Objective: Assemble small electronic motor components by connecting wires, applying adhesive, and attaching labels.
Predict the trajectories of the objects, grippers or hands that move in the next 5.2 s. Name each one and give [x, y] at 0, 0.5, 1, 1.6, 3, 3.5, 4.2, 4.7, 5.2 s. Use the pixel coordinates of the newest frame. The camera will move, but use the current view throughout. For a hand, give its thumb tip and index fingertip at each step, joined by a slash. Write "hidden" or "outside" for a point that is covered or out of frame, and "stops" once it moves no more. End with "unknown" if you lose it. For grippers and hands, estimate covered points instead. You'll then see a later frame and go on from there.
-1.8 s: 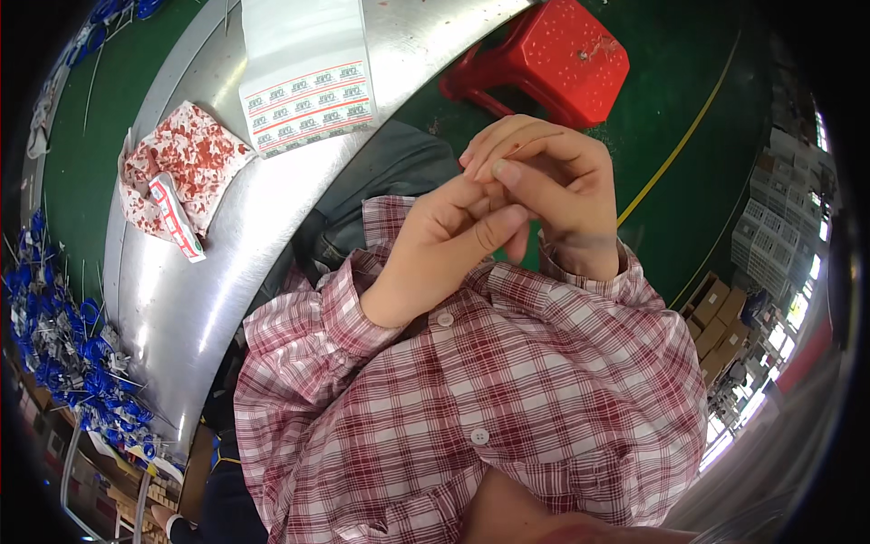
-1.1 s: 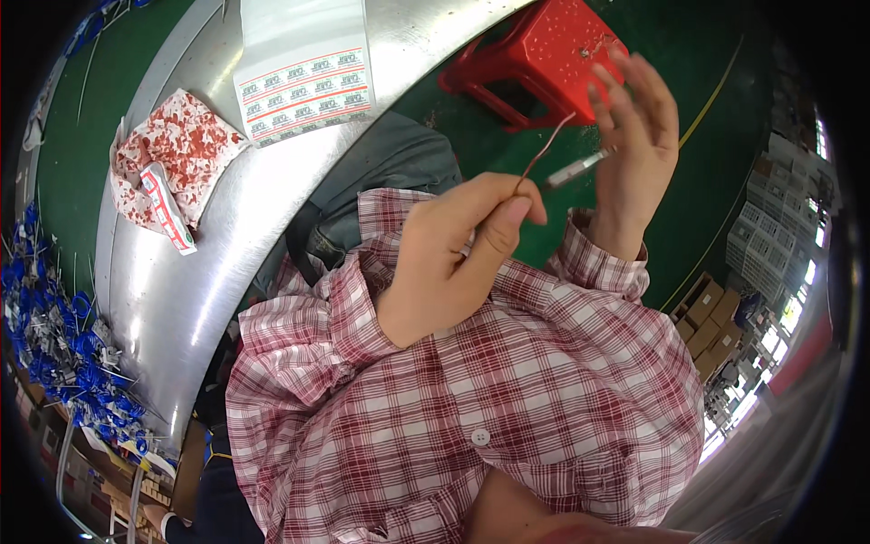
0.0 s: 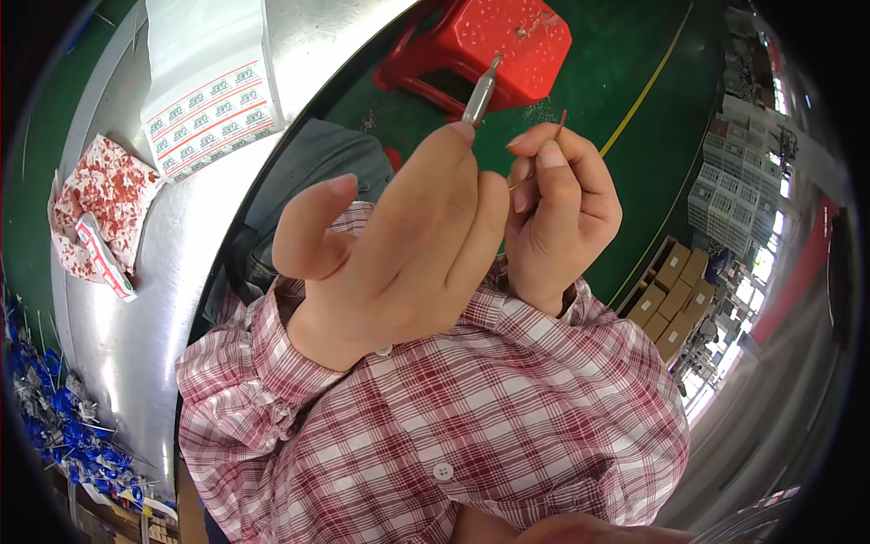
metal applicator tool with copper wire: [480, 98] [478, 104] [478, 110] [457, 96] [476, 135] [466, 112] [453, 122] [382, 141] [92, 362]
left hand: [463, 194]/[473, 185] [465, 199]/[472, 204] [455, 206]/[461, 217] [452, 186]/[463, 178] [445, 221]/[459, 214] [415, 192]/[441, 189] [401, 210]/[418, 201] [332, 235]/[362, 214] [88, 399]/[81, 386]
right hand: [555, 141]/[527, 127] [567, 137]/[531, 136] [590, 104]/[565, 89] [539, 176]/[503, 166] [542, 116]/[526, 114] [553, 151]/[518, 154] [554, 158]/[527, 123] [617, 105]/[609, 89] [176, 84]/[165, 48]

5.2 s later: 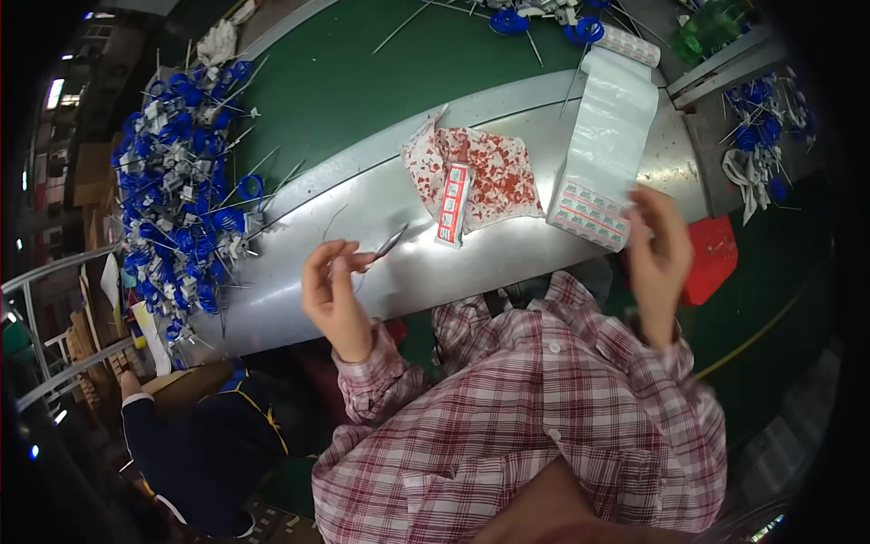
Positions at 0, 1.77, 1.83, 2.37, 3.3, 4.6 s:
metal applicator tool with copper wire: [387, 245] [587, 329] [589, 330] [597, 324] [584, 321] hidden
red and white adhesive tube: [453, 204] [618, 285] [620, 286] [619, 289] hidden [600, 271]
left hand: [343, 256]/[344, 244] [511, 263]/[574, 234] [518, 263]/[578, 235] [559, 265]/[586, 234] [531, 264]/[576, 228] [540, 241]/[569, 210]
right hand: [637, 215]/[640, 191] [600, 289]/[587, 238] stops

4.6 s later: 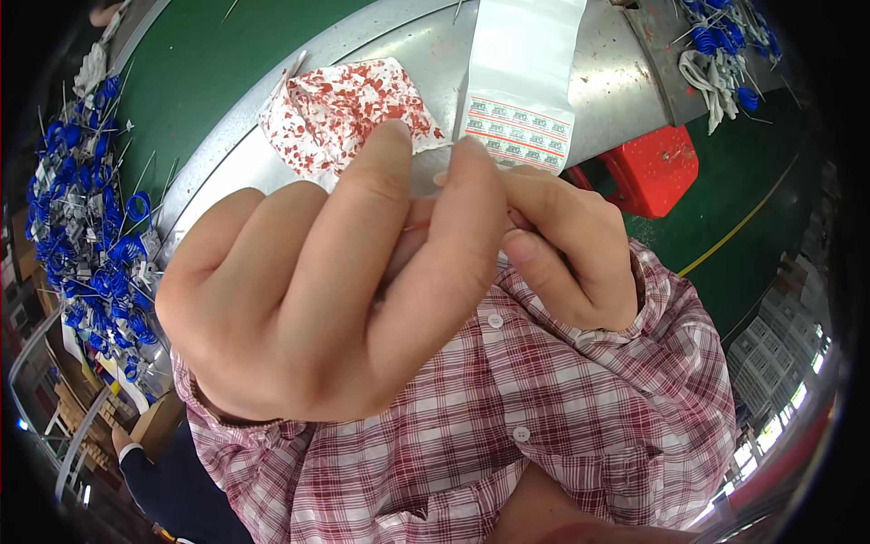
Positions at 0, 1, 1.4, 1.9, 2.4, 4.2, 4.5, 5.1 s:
red and white adhesive tube: [517, 220] [535, 245] [534, 246] [532, 243] [525, 259] hidden hidden hidden
left hand: [392, 200]/[425, 137] [386, 241]/[452, 160] [397, 232]/[460, 149] [403, 219]/[456, 146] [410, 219]/[448, 159] [486, 179]/[545, 76] [467, 167]/[514, 69] [456, 148]/[506, 50]
right hand: [500, 234]/[465, 174] [517, 260]/[487, 192] [509, 255]/[476, 193] [509, 255]/[477, 185] [508, 280]/[467, 226] [605, 187]/[574, 299] [605, 184]/[586, 309] [619, 178]/[613, 307]

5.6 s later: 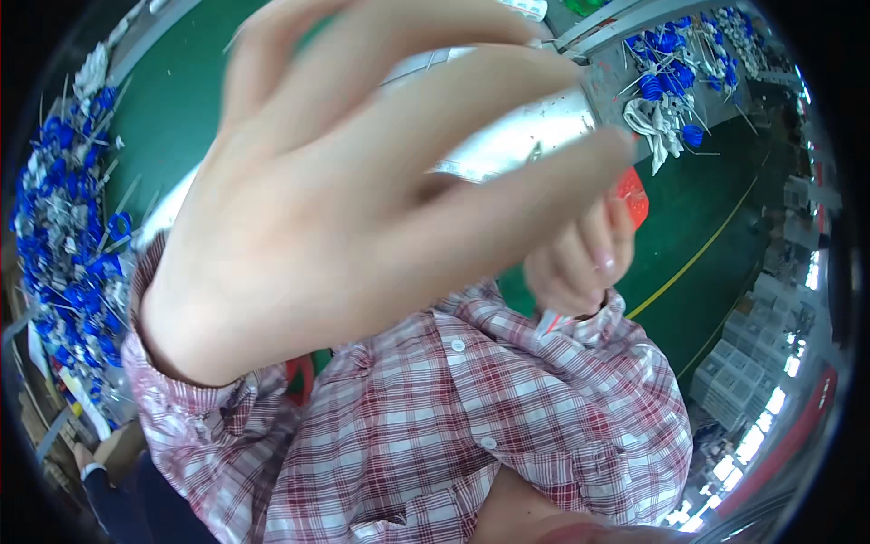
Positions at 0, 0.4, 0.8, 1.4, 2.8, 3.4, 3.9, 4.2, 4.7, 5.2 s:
red and white adhesive tube: [552, 321] [587, 157] [590, 100] [615, 123] stops
strip of printed labels on white backing: [483, 152] [483, 152] [483, 152] [509, 75] [536, 46] [523, 68] [519, 74] [511, 78] [499, 80] [489, 85]
left hand: [417, 162]/[496, 80] [411, 206]/[451, 161] [427, 175]/[460, 141] [449, 211]/[465, 150] [472, 107]/[473, 86] [483, 113]/[474, 109] [498, 124]/[488, 117] [490, 125]/[482, 119] [491, 125]/[481, 118] [480, 109]/[476, 115]
right hand: [626, 194]/[606, 264] [636, 142]/[615, 148] [583, 104]/[588, 106] [558, 174]/[557, 175] [539, 119]/[528, 102] [648, 112]/[637, 98] [630, 98]/[637, 84] [615, 110]/[618, 86] [562, 141]/[570, 122] [568, 92]/[569, 59]

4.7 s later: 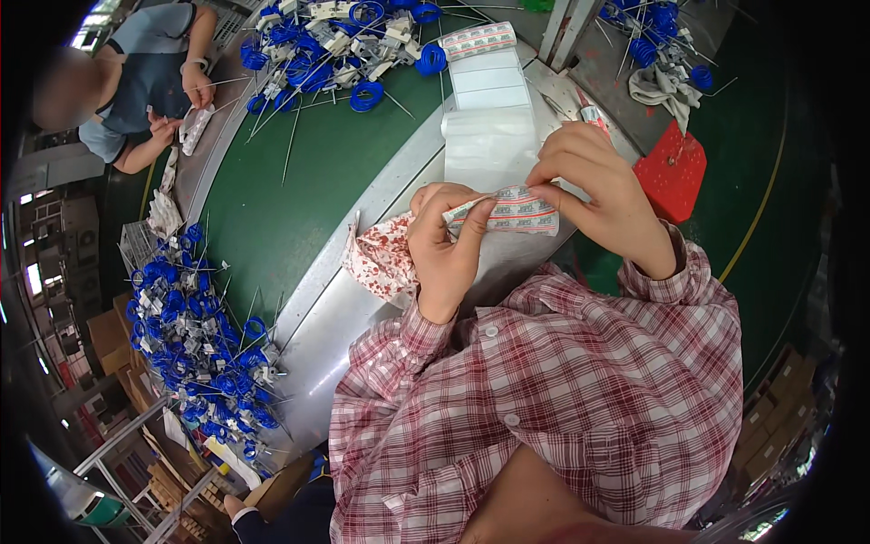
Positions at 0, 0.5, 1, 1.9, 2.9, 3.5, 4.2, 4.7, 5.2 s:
strip of printed labels on white backing: [491, 146] [492, 140] [493, 126] [498, 144] stops
white component with blue coiled wire: hidden hidden hidden hidden [274, 22] [289, 194] [375, 218] [369, 225] [366, 224]
small printed sticker label: hidden hidden hidden [502, 170] [533, 131] [542, 109] [385, 253] [397, 226] [382, 234]
small printed sticker label: hidden hidden hidden [484, 140] [523, 108] [530, 75] [361, 189] stops
small printed sticker label: hidden hidden hidden [502, 63] [541, 68] [544, 28] hidden hidden hidden
left hand: [491, 204]/[482, 200] [480, 191]/[483, 191] [481, 196]/[486, 194] [472, 188]/[468, 152] [293, 21]/[269, 30] [303, 204]/[259, 179] [388, 252]/[332, 187] [391, 248]/[327, 189] [383, 249]/[332, 188]
right hand: [546, 196]/[544, 180] [531, 156]/[514, 133] [516, 184]/[462, 151] [504, 159]/[515, 75] [540, 129]/[549, 73] [554, 106]/[563, 33] [378, 235]/[348, 60] unknown

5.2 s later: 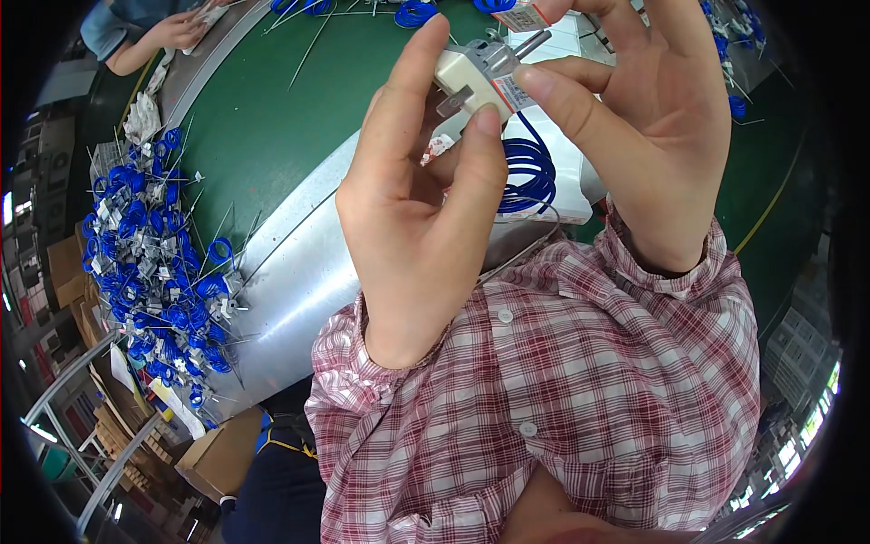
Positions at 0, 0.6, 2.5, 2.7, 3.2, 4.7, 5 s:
white component with blue coiled wire: [478, 82] [473, 71] [291, 127] [284, 149] hidden [287, 125] [287, 125]
white component with blue coiled wire: hidden hidden hidden hidden outside outside [528, 1]
small printed sticker label: [521, 16] [511, 17] hidden outside hidden hidden [566, 10]
left hand: [492, 118]/[442, 29] [476, 109]/[427, 32] [309, 113]/[297, 104] [287, 143]/[271, 136] outside [557, 15]/outside [541, 10]/outside
right hand: [555, 90]/outside [547, 82]/outside [590, 42]/outside [653, 98]/outside unknown

